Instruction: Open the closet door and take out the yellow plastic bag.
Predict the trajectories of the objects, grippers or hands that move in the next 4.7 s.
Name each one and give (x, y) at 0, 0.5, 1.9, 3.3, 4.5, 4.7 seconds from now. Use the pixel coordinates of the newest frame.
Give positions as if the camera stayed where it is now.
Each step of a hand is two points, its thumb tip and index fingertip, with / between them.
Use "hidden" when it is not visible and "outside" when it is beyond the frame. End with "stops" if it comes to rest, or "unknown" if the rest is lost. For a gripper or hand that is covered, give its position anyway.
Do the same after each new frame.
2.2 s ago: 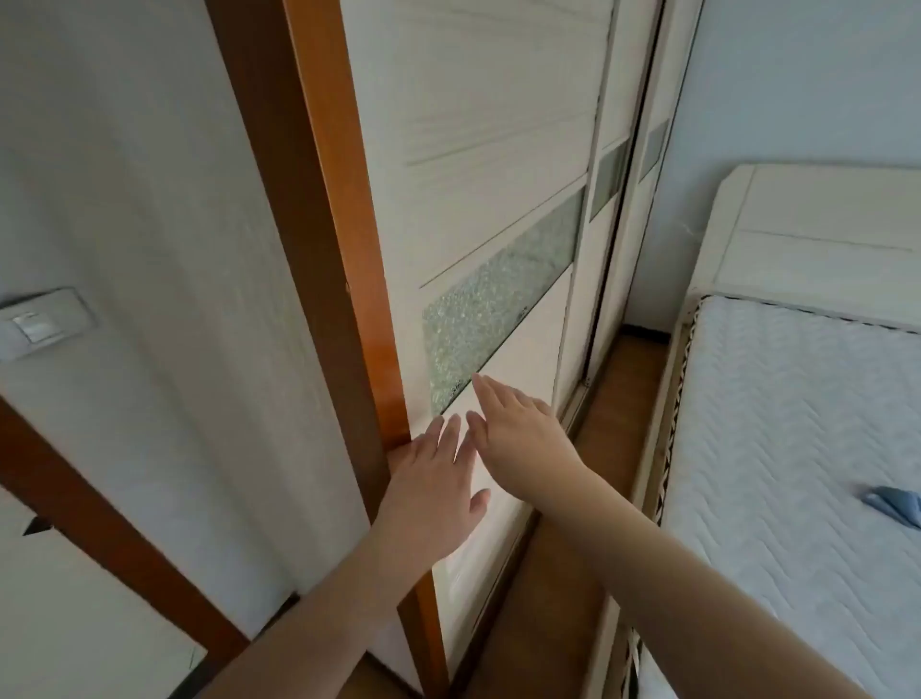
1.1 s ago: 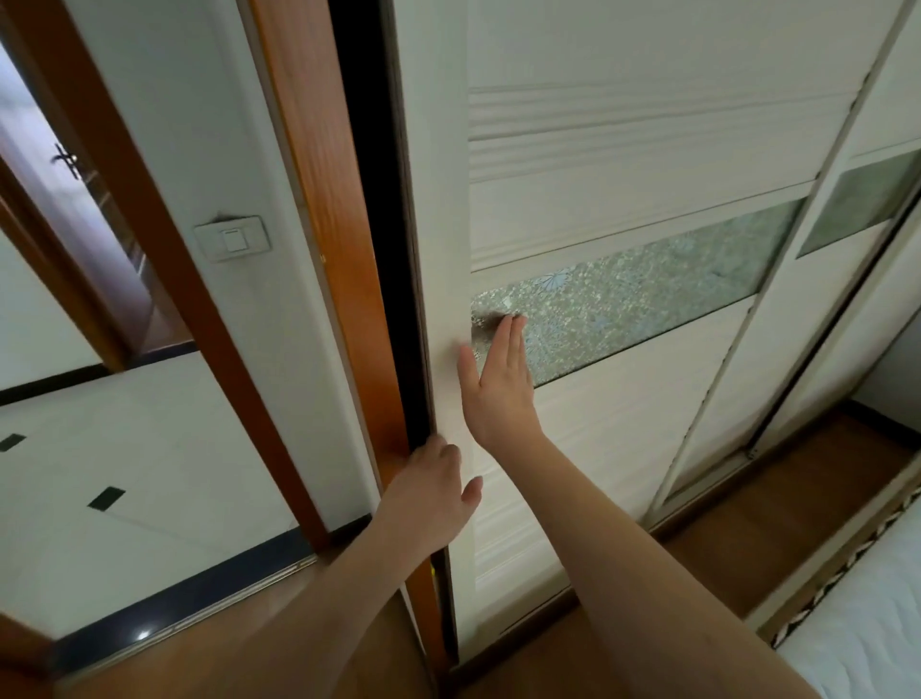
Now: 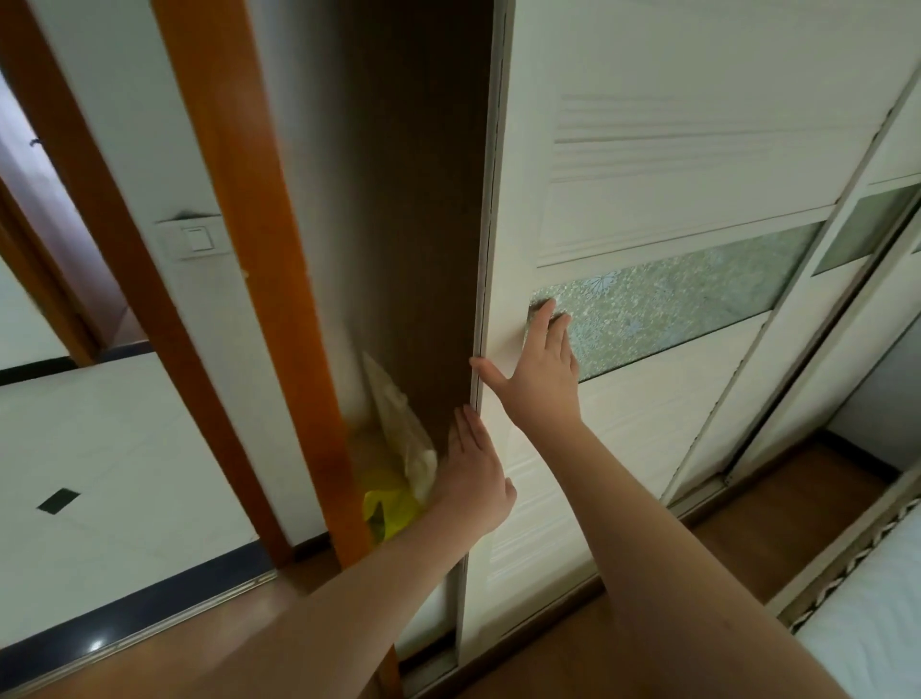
white sliding closet door: (662, 303) (727, 273) (693, 375) stops
yellow plastic bag: (389, 510) (389, 510) (389, 510) (391, 506) (486, 587) (504, 638)
left hand: (511, 469)/(468, 404) (603, 431)/(561, 373) (459, 488)/(447, 454) (410, 590)/(398, 565) (441, 617)/(464, 604) (451, 652)/(481, 619)
right hand: (473, 353)/(553, 302) (574, 323)/(633, 285) (490, 457)/(480, 426) (378, 556)/(378, 551) (508, 557)/(499, 542) (547, 614)/(536, 589)

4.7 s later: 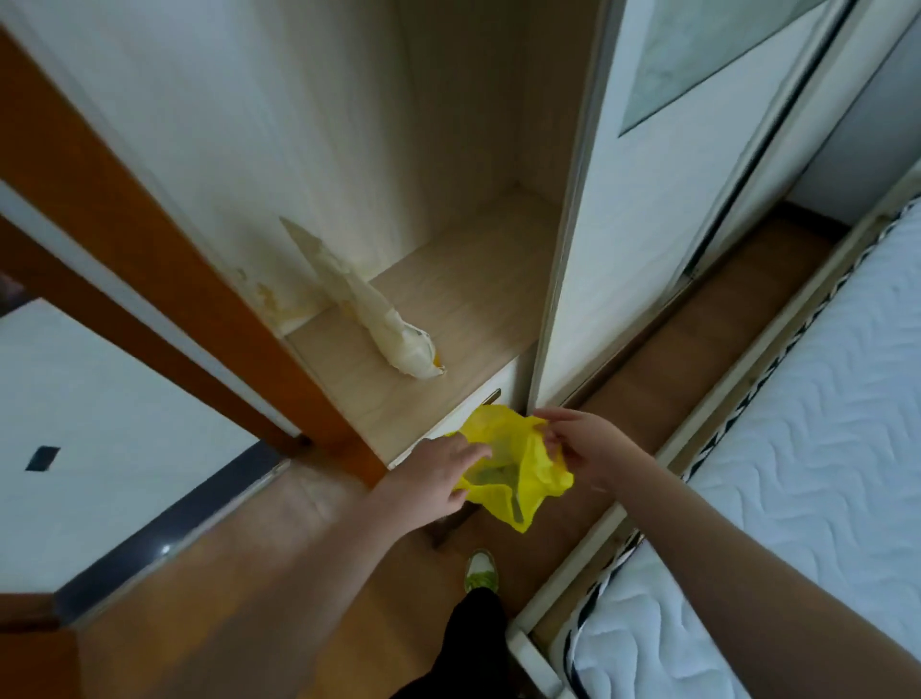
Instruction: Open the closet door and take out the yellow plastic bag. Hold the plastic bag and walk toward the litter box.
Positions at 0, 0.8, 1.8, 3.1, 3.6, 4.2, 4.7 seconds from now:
yellow plastic bag: (508, 467) (491, 657) outside hidden hidden hidden hidden
left hand: (460, 490)/(482, 456) (460, 552)/(481, 533) outside unknown
right hand: (546, 435)/(531, 416) (581, 625)/(542, 596) outside unknown

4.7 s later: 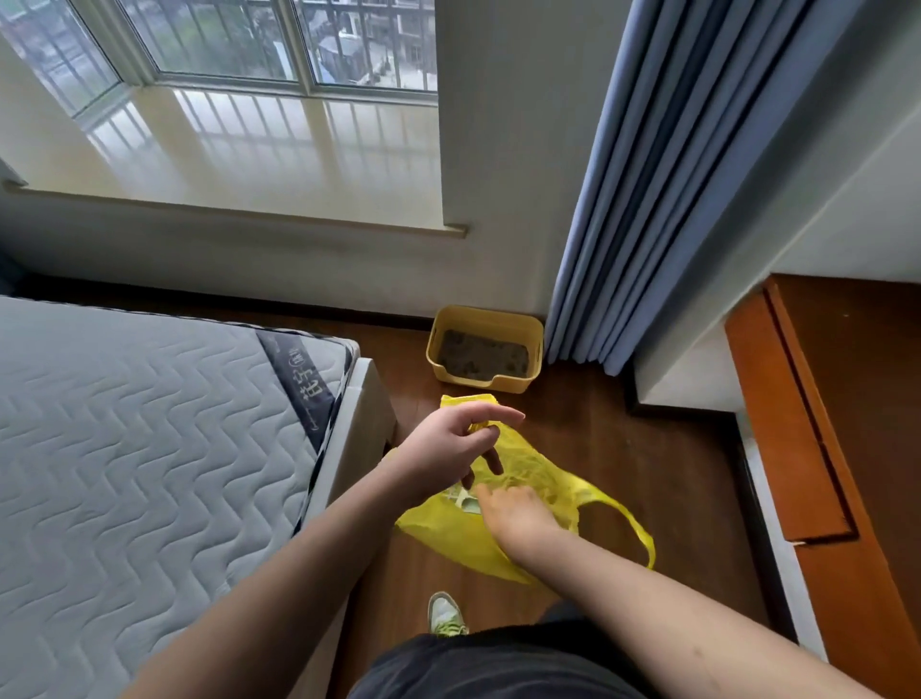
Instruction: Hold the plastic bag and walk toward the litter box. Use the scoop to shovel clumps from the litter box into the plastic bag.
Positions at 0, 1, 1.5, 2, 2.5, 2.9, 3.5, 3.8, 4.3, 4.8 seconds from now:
yellow plastic bag: (497, 504) (538, 322) (460, 280) (405, 252) (413, 245) (440, 250) (430, 272) (422, 295) (414, 320) (417, 336)
pale blue slotted litter scoop: (465, 497) (492, 335) (490, 306) (455, 283) (466, 280) (479, 268) (463, 271) (447, 285) (444, 323) (436, 333)
left hand: (495, 430)/(524, 417) (491, 279)/(499, 262) (435, 266)/(461, 246) (379, 254)/(380, 228) (358, 242)/(383, 213) (412, 260)/(395, 256) (416, 274)/(426, 271) (419, 293)/(414, 300) (404, 317)/(401, 310) (410, 318)/(420, 313)
right hand: (496, 494)/(487, 484) (521, 335)/(525, 352) (517, 314)/(511, 318) (474, 288)/(468, 295) (485, 281)/(486, 279) (498, 270)/(493, 274) (482, 274)/(475, 278) (463, 291)/(454, 290) (457, 324)/(453, 326) (449, 331)/(446, 335)

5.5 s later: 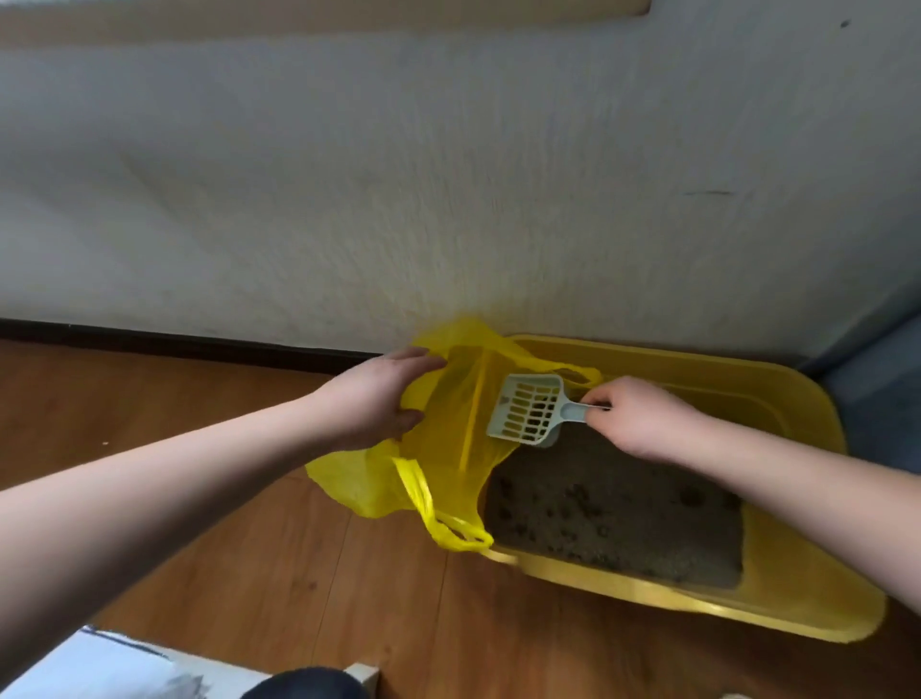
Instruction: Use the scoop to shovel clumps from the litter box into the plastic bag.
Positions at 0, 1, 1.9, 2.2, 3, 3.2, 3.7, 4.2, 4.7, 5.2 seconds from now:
yellow plastic bag: (432, 440) (455, 443) (475, 468) (471, 448) (471, 449) (471, 448) (473, 438) (468, 428) (468, 421) (467, 430)
pale blue slotted litter scoop: (535, 411) (580, 414) (634, 523) (577, 500) (572, 486) (571, 494) (605, 456) (575, 431) (551, 431) (556, 451)
brown litter clumps: hidden hidden hidden hidden (558, 483) (556, 490) (593, 454) (564, 434) (541, 433) (538, 449)
left hand: (423, 414)/(447, 349) (450, 461)/(475, 380) (479, 458)/(497, 389) (476, 443)/(490, 374) (467, 444)/(485, 372) (466, 444)/(486, 371) (464, 447)/(478, 355) (462, 430)/(471, 335) (456, 424)/(462, 329) (461, 429)/(468, 336)
right hand: (581, 405)/(572, 406) (639, 406)/(637, 427) (672, 522)/(670, 536) (610, 508)/(605, 520) (634, 502)/(626, 517) (633, 506)/(621, 518) (653, 479)/(649, 501) (617, 444)/(614, 452) (591, 441)/(583, 435) (609, 456)/(598, 467)

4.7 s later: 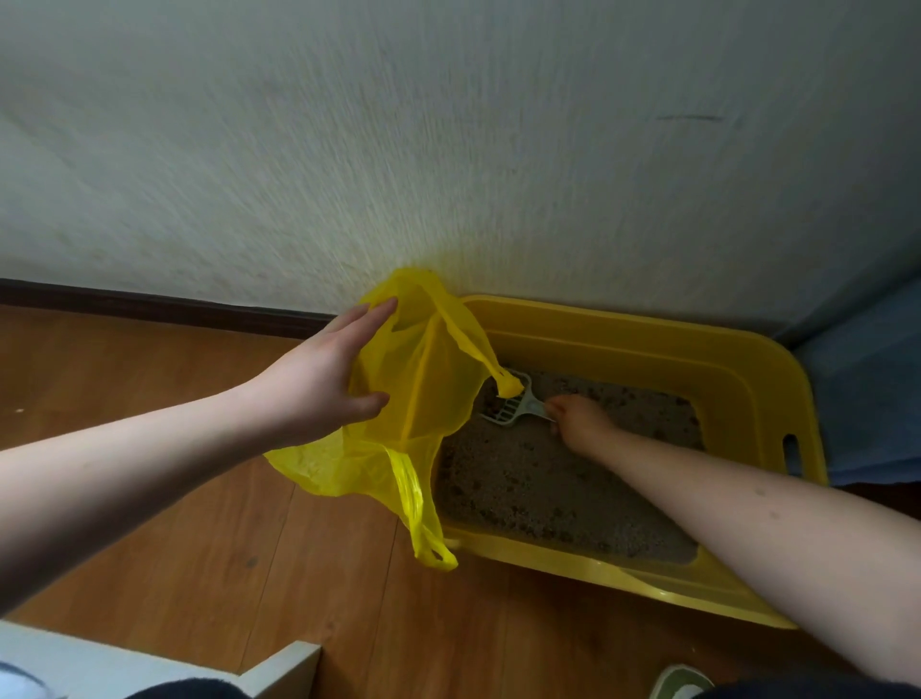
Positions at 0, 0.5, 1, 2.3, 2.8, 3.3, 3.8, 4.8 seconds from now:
yellow plastic bag: (403, 396) (401, 407) (404, 413) (390, 412) (386, 433) (378, 412) (367, 410) (350, 401)
pale blue slotted litter scoop: (511, 401) (513, 424) (535, 478) (492, 409) (404, 369) (430, 366) (447, 378) (459, 395)
brown litter clumps: (499, 404) (493, 422) (523, 472) (482, 405) (390, 379) (381, 409) (373, 436) (360, 444)
left hand: (389, 400)/(397, 289) (394, 406)/(404, 297) (408, 429)/(434, 313) (366, 407)/(425, 325) (349, 391)/(410, 297) (350, 384)/(393, 286) (313, 370)/(375, 290) (279, 366)/(338, 291)
right hand: (551, 412)/(544, 405) (568, 430)/(556, 440) (602, 489)/(583, 493) (568, 415)/(569, 446) (441, 345)/(453, 369) (473, 342)/(484, 375) (498, 364)/(491, 374) (519, 389)/(507, 395)

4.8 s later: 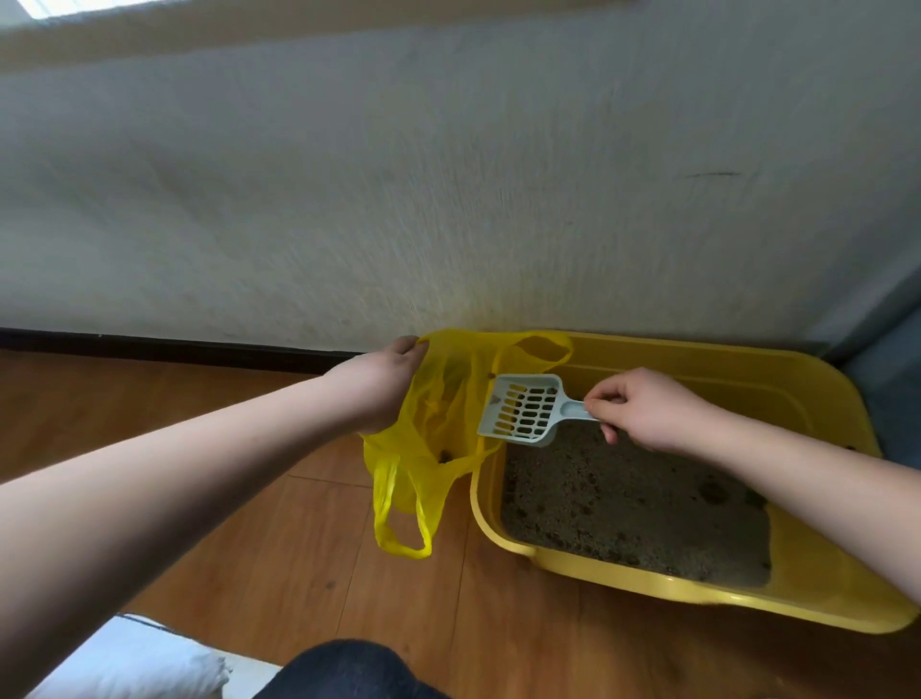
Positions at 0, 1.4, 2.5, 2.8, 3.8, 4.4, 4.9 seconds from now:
yellow plastic bag: (435, 418) (468, 433) stops
pale blue slotted litter scoop: (530, 409) (664, 507) (591, 519) (572, 518) (573, 489) (588, 506) (556, 494)
left hand: (379, 387)/(424, 326) (443, 455)/(479, 377) (446, 449)/(479, 369) (449, 447)/(480, 367) (454, 449)/(487, 369) stops
right hand: (583, 402)/(572, 408) (713, 494)/(701, 494) (626, 519)/(614, 512) (605, 522)/(605, 537) (635, 498)/(619, 497) (652, 511)/(645, 525) (606, 491)/(602, 503)

